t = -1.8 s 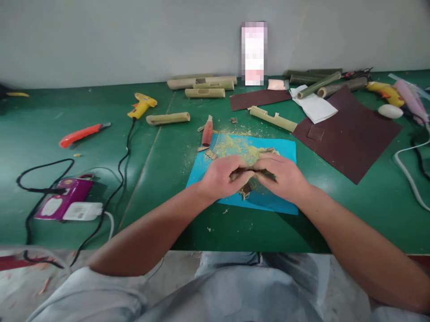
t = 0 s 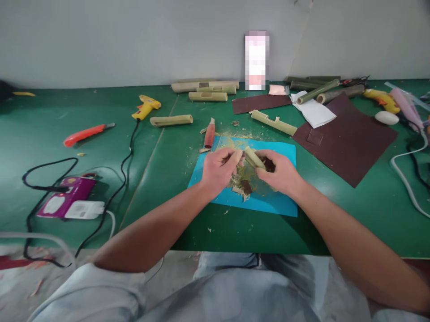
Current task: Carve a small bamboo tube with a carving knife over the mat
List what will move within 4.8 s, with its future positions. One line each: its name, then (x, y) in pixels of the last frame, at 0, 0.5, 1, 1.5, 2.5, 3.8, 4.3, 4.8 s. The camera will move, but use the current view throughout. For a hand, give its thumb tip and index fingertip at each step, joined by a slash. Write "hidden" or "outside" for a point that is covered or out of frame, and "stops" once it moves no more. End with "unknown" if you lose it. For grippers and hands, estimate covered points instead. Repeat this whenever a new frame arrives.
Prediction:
small green bamboo tube: (256, 160) (260, 162) (256, 177) (258, 185) stops
small dark sandpaper scrap: (235, 157) (230, 159) (233, 167) (242, 175) hidden hidden hidden hidden
left hand: (240, 152)/(241, 163) (241, 154)/(234, 167) (246, 168)/(233, 176) (253, 179)/(242, 186) (255, 184)/(244, 193) stops
right hand: (258, 170)/(251, 158) (261, 166)/(258, 167) (259, 171)/(253, 174) (264, 188)/(259, 182) stops

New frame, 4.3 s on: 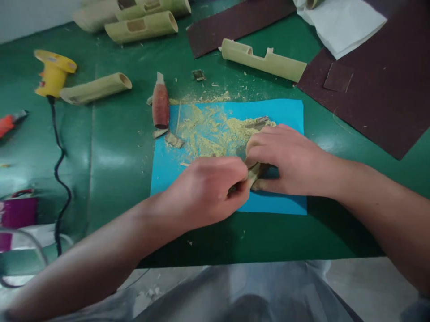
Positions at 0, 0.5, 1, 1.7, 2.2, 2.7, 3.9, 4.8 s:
left hand: (240, 182)/(224, 197) (241, 185)/(225, 199) (237, 187)/(222, 206) (237, 176)/(231, 179) (239, 179)/(245, 182) (236, 177)/(239, 181) (237, 173)/(234, 181) (238, 174)/(234, 180)

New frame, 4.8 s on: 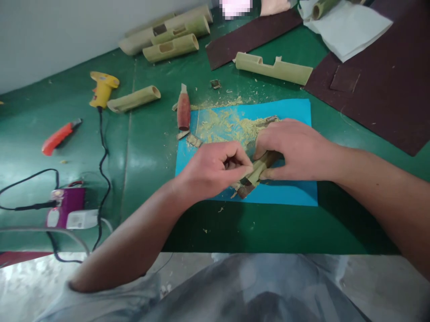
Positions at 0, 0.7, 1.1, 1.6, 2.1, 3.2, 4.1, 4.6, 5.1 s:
small green bamboo tube: (259, 168) (259, 169) (260, 168) (262, 167) (260, 167) (261, 170) (268, 170) stops
left hand: (250, 167)/(246, 173) (246, 163)/(245, 167) (248, 169)/(248, 174) (247, 165)/(249, 172) (248, 168)/(248, 173) (252, 154)/(254, 154) (257, 172)/(254, 177) (257, 171)/(253, 176) (259, 175)/(253, 179)
right hand: (262, 172)/(262, 163) (262, 170)/(261, 163) (261, 171)/(262, 163) (260, 172)/(263, 163) (261, 172)/(263, 163) (263, 175)/(264, 164) (265, 176)/(269, 166) stops

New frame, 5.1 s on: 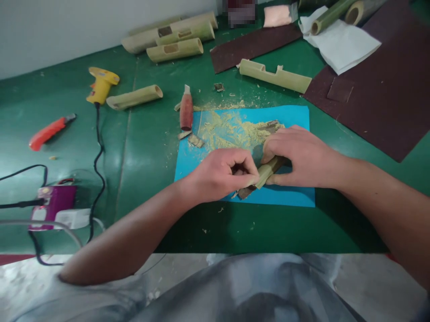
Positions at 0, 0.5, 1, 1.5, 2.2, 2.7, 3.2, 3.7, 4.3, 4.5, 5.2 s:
left hand: (260, 176)/(255, 181) (257, 174)/(254, 177) (241, 95)/(242, 88) unknown

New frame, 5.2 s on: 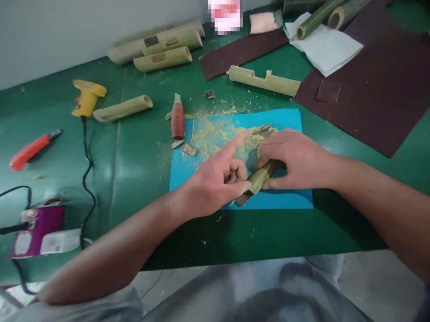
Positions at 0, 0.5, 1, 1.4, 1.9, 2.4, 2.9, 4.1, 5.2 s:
small dark sandpaper scrap: hidden hidden (234, 182) (241, 189) (249, 188) hidden hidden hidden hidden
left hand: (254, 182)/(251, 129) (249, 167)/(249, 135) (248, 179)/(251, 181) (249, 186)/(255, 193) (246, 189)/(253, 187) unknown

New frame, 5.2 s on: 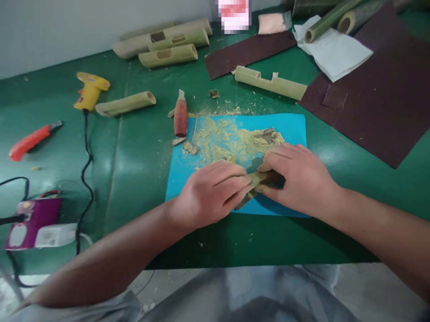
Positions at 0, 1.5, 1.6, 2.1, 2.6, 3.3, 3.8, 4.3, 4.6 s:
left hand: (249, 186)/(252, 185) (245, 185)/(236, 201) (244, 184)/(235, 200) (242, 183)/(239, 199) (246, 189)/(244, 199) (245, 185)/(242, 199) (246, 183)/(242, 196) (240, 192)/(241, 196) (239, 191)/(238, 196)

